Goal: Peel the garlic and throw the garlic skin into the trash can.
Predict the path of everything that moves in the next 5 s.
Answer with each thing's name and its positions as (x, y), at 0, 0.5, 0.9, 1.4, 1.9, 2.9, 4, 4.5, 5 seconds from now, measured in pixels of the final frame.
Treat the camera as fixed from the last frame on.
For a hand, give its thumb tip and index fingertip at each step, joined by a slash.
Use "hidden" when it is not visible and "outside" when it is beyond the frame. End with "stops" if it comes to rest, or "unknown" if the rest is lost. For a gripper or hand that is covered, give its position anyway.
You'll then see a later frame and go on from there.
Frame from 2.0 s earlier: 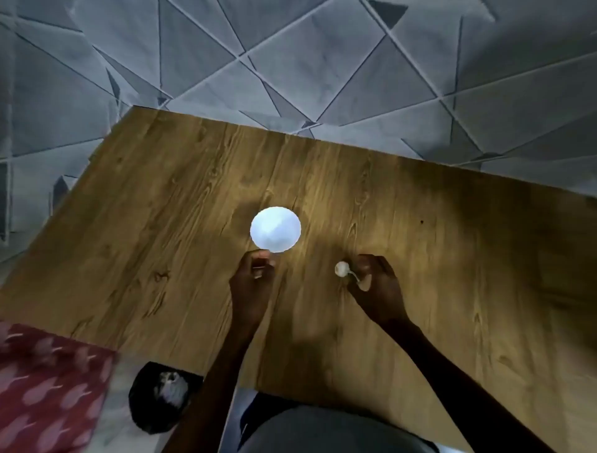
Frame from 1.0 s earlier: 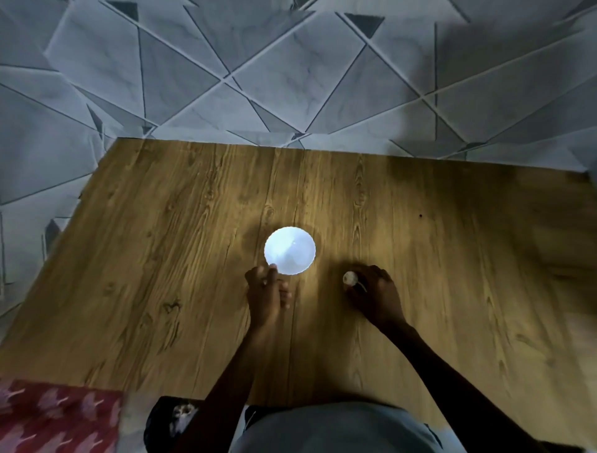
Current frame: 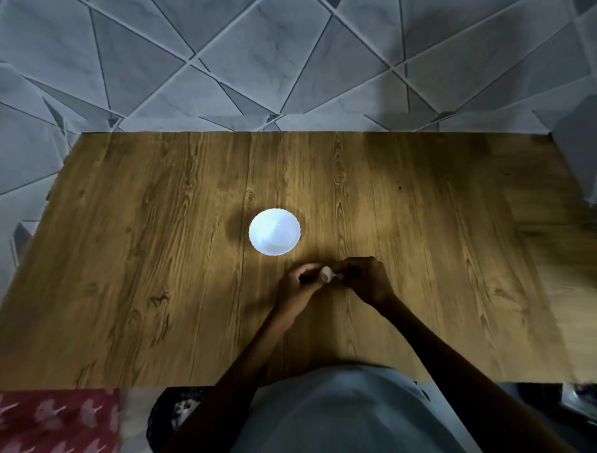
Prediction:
right hand: (339, 276)/(333, 270) (340, 279)/(338, 273) (342, 282)/(335, 280) (341, 278)/(339, 274) (333, 272)/(330, 263) (324, 275)/(323, 272) (327, 277)/(326, 276) (334, 276)/(325, 272) (328, 275)/(328, 271)

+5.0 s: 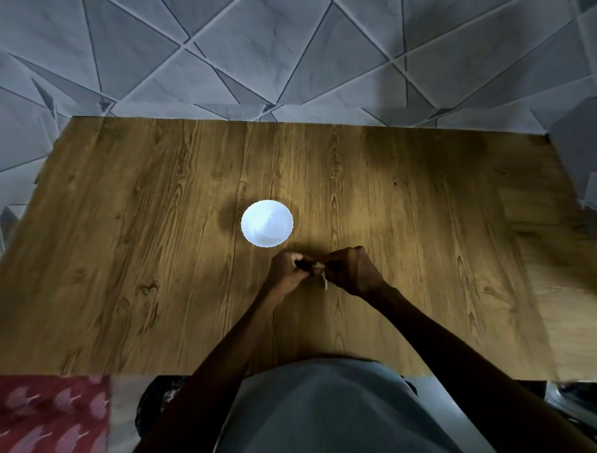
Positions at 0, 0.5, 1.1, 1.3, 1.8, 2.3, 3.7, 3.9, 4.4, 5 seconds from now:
garlic bulb with stem: (318, 268) (319, 267) (322, 267) (323, 265) (322, 259) (322, 260) (345, 242) stops
small garlic clove: hidden hidden hidden hidden hidden hidden (328, 267) (335, 278) hidden hidden
left hand: (315, 270)/(312, 260) (312, 267)/(311, 258) (317, 271)/(314, 259) (320, 268)/(317, 257) (317, 264)/(317, 251) (321, 259)/(323, 256) (325, 266)/(326, 267) (333, 280)/(336, 277) (331, 316)/(320, 268) (332, 315)/(320, 267)
right hand: (319, 268)/(319, 264) (321, 266)/(319, 265) (327, 265)/(324, 255) (326, 264)/(324, 254) (326, 259)/(321, 253) (323, 265)/(321, 251) (334, 276)/(333, 266) (339, 281)/(338, 275) (364, 288)/(360, 288) (360, 284)/(358, 279)

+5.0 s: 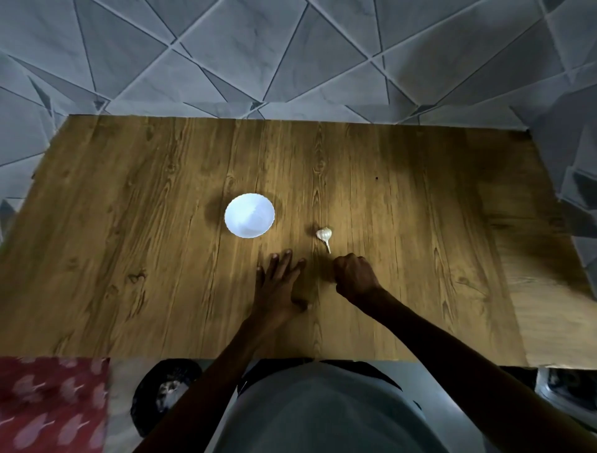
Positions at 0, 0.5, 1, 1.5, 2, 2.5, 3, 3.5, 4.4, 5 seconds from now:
small garlic clove: hidden hidden (324, 263) (325, 262) (313, 260) (306, 259) (310, 263) (307, 253) (303, 267) (306, 265)
left hand: (311, 303)/(301, 257) (308, 297)/(303, 258) (323, 265)/(320, 264) (322, 262)/(325, 260) (309, 257)/(308, 253) (303, 258)/(303, 257) (304, 267)/(303, 265) (301, 252)/(305, 251) (300, 270)/(302, 265) (300, 269)/(303, 265)
right hand: (338, 274)/(336, 268) (334, 267)/(335, 263) (328, 260)/(326, 262) (330, 259)/(327, 258) (314, 256)/(314, 255) (311, 252)/(310, 254) (312, 257)/(311, 264) (313, 249)/(310, 254) (319, 267)/(319, 268) (309, 266)/(305, 261)

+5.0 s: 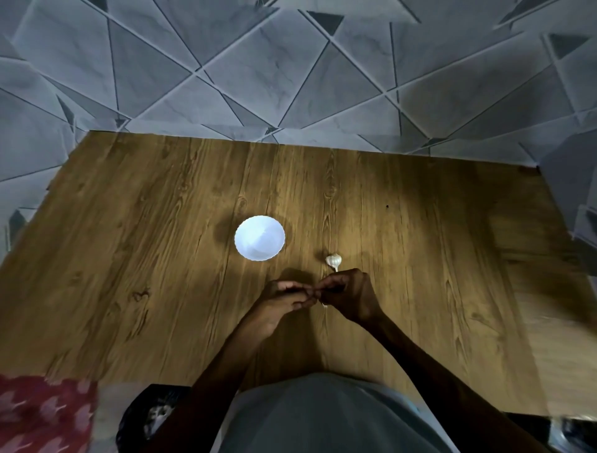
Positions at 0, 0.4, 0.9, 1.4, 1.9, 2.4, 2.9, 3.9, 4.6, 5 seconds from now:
small garlic clove: (315, 292) (315, 291) (315, 289) (318, 288) (317, 286) (322, 281) (321, 290) (316, 280) (320, 282) (321, 282)
left hand: (309, 296)/(312, 292) (311, 297)/(314, 292) (313, 291)/(315, 291) (313, 291)/(312, 290) (313, 287)/(315, 288) (318, 290)/(313, 292) (318, 296)/(321, 291) (313, 279)/(318, 286) (316, 286)/(322, 287) (321, 283)/(325, 286)
right hand: (318, 293)/(314, 288) (318, 292)/(316, 287) (322, 289)/(317, 290) (322, 288)/(319, 282) (326, 287)/(319, 279) (329, 288)/(319, 277) (328, 291)/(324, 284) (321, 281)/(319, 272) (322, 279)/(318, 277) (323, 280)/(319, 278)

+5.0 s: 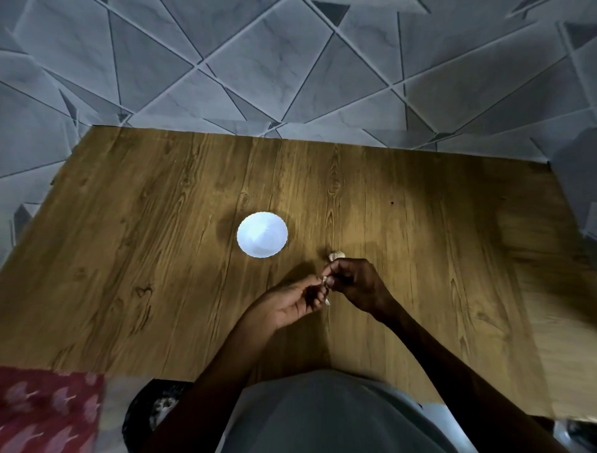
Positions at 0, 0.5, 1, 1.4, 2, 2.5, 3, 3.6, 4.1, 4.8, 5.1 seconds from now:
left hand: (323, 281)/(328, 285) (324, 282)/(328, 288) (318, 296)/(312, 298) (322, 289)/(323, 285) (309, 296)/(320, 296) (315, 296)/(319, 292) (321, 287)/(322, 285) (322, 285)/(320, 284) (321, 282)/(324, 288) (320, 290)/(318, 293) (316, 291)/(320, 292)
right hand: (326, 278)/(322, 276) (331, 292)/(322, 281) (330, 288)/(323, 284) (333, 287)/(327, 281) (330, 290)/(327, 286) (333, 291)/(327, 284) (328, 292)/(327, 285) (327, 288)/(328, 284) (328, 289)/(324, 279) (331, 288)/(325, 284) (334, 289)/(327, 284)

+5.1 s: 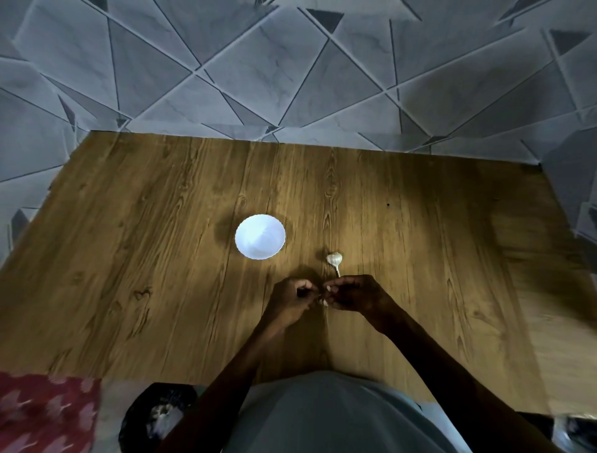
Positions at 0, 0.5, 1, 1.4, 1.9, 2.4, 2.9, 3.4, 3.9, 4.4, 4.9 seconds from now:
small garlic clove: (324, 290) (329, 289) (308, 287) (301, 281) (301, 284) (301, 284) hidden hidden hidden hidden hidden
left hand: (314, 292)/(318, 292) (325, 289)/(328, 286) (306, 284)/(310, 284) (298, 279)/(300, 279) (292, 289)/(293, 287) (286, 295)/(289, 292) (311, 295)/(312, 291) (313, 288)/(317, 288) (320, 288)/(319, 291) (310, 290)/(315, 292) (315, 285)/(318, 286)
right hand: (332, 289)/(324, 284) (328, 290)/(324, 292) (332, 288)/(330, 292) (333, 303)/(322, 294) (325, 303)/(315, 299) (323, 300)/(320, 297) (328, 290)/(326, 280) (329, 288)/(329, 280) (326, 286)/(331, 278) (323, 289)/(333, 273) (326, 289)/(335, 267)

